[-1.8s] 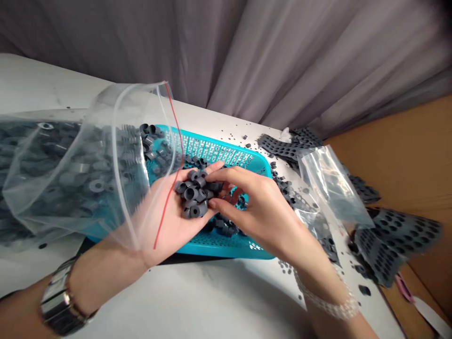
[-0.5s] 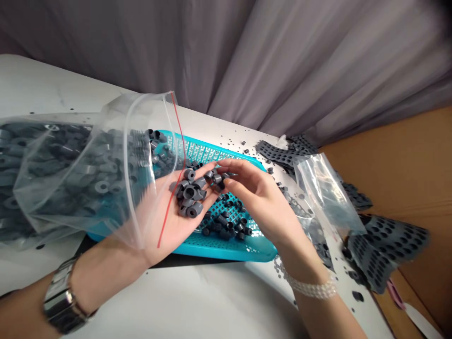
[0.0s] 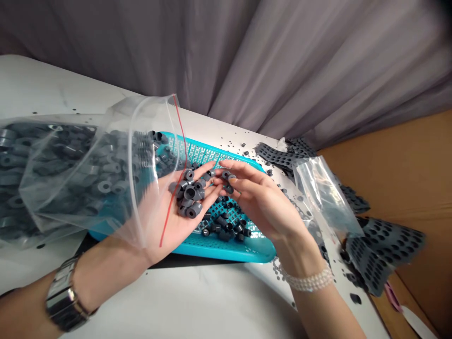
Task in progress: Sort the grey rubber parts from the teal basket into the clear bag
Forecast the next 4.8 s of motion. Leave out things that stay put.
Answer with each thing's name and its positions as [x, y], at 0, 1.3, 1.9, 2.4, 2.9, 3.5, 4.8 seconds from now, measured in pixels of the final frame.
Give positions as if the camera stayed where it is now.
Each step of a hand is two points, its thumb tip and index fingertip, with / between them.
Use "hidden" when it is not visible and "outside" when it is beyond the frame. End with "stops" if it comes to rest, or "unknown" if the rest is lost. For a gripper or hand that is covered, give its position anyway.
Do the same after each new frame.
large clear zip bag of grey parts: [81, 177] [81, 177] [81, 177] [81, 177] [81, 177] [81, 177] outside
left hand: [195, 173]/[207, 158] [200, 177]/[203, 166] [196, 175]/[211, 167] [192, 174]/[214, 167] [190, 177]/[201, 165] [193, 174]/[198, 167] [195, 159]/[210, 159]
right hand: [229, 179]/[222, 163] [209, 185]/[209, 184] [246, 161]/[244, 175] [251, 157]/[254, 182] [182, 215]/[210, 220] [199, 199]/[203, 206] [124, 83]/[104, 96]

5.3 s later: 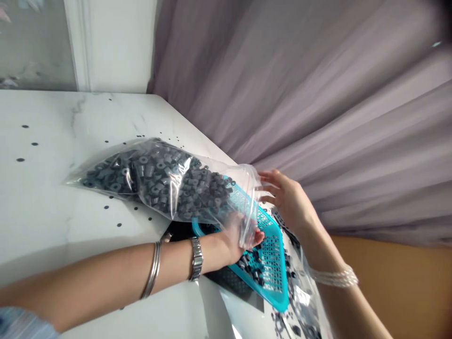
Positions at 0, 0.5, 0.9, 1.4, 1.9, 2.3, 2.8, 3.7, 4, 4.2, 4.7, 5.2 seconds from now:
large clear zip bag of grey parts: [169, 184] [175, 161] [178, 148] [204, 177] [215, 193] [229, 186] stops
handful of grey rubber parts: hidden [252, 232] [253, 222] [242, 221] [241, 230] [240, 237] [241, 238] [243, 239] [246, 243] stops
right hand: [269, 173]/[256, 176] [257, 137]/[262, 131] [277, 105]/[285, 95] [292, 145]/[281, 143] [290, 227]/[287, 219] [263, 244]/[262, 233] [267, 250]/[267, 233] [268, 249]/[268, 231] [274, 250]/[271, 233] [267, 250]/[265, 234] [265, 252]/[265, 242] [268, 248]/[268, 243]

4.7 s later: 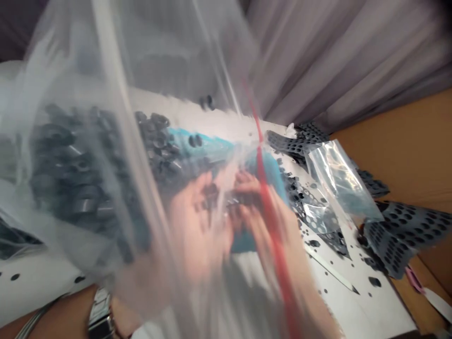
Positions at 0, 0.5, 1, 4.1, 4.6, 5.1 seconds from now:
large clear zip bag of grey parts: [131, 169] [131, 169] [131, 169] [131, 169] [127, 163] [85, 184]
handful of grey rubber parts: [218, 201] [217, 203] [220, 204] [245, 207] [292, 176] [304, 63]
right hand: [240, 205]/[235, 194] [237, 202]/[234, 196] [258, 197]/[252, 195] [257, 187]/[244, 164] [295, 161]/[284, 134] [310, 18]/[253, 8]

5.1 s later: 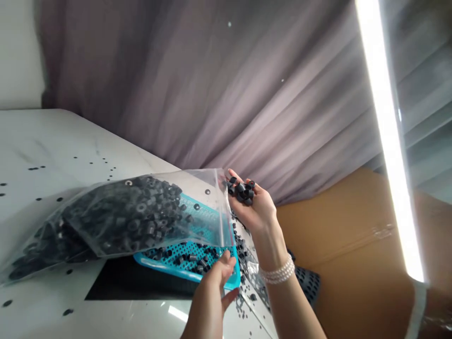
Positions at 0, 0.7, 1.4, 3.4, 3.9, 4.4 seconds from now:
large clear zip bag of grey parts: [131, 218] [130, 222] [132, 215] hidden outside outside
left hand: [223, 262]/[228, 252] [240, 240]/[233, 236] [231, 222]/[227, 233] unknown
right hand: [243, 183]/[229, 171] [208, 193]/[204, 190] [220, 177]/[215, 174] [182, 191]/[172, 213] [193, 224]/[197, 216] [155, 238]/[168, 217]

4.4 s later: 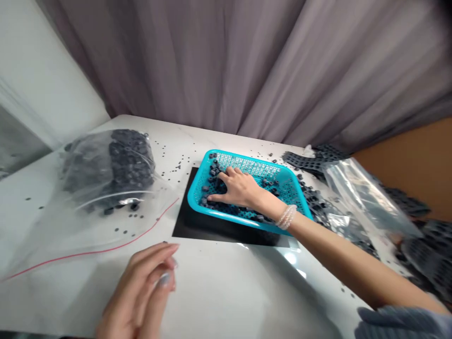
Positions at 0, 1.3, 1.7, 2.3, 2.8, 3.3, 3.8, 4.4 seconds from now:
handful of grey rubber parts: hidden [249, 170] [236, 185] [220, 190] [206, 182] [205, 183] [209, 185] [218, 188]
left hand: [159, 271]/[166, 243] [229, 170]/[238, 165] [221, 173]/[230, 165] [210, 178]/[220, 169] [196, 171]/[204, 160] [195, 170]/[202, 160] [201, 172]/[207, 161] [208, 175]/[218, 164]
right hand: [211, 195]/[219, 177] [243, 169]/[235, 164] [250, 172]/[241, 155] [257, 175]/[249, 164] [241, 188]/[236, 170] [244, 179]/[240, 170] [247, 172]/[247, 172] [243, 171]/[240, 178]

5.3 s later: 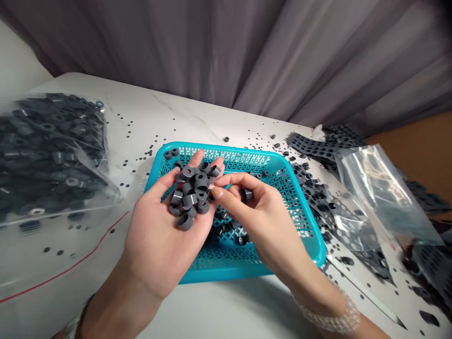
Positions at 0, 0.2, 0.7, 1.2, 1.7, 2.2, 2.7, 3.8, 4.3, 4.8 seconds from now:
handful of grey rubber parts: [192, 193] [189, 191] [188, 190] [186, 188] [205, 211] [206, 216] [170, 189] [197, 197] [194, 196] [191, 194]
few small grey rubber rings: [245, 195] [231, 193] [250, 197] [255, 198] [258, 198] [245, 204] [240, 204] [266, 185] [258, 198] [251, 199]
left hand: [179, 174]/[194, 151] [176, 169]/[192, 149] [175, 171]/[187, 152] [173, 168]/[183, 152] [191, 188]/[214, 165] [195, 189]/[214, 163] [156, 168]/[173, 148] [190, 173]/[207, 157] [188, 170]/[210, 154] [184, 172]/[200, 156]
right hand: [214, 184]/[216, 188] [224, 182]/[226, 188] [244, 170]/[252, 193] [241, 169]/[228, 188] [258, 175]/[261, 169] [245, 181]/[245, 180] [249, 199]/[242, 178] [242, 173]/[240, 178] [257, 177]/[252, 181] [253, 177]/[235, 172]

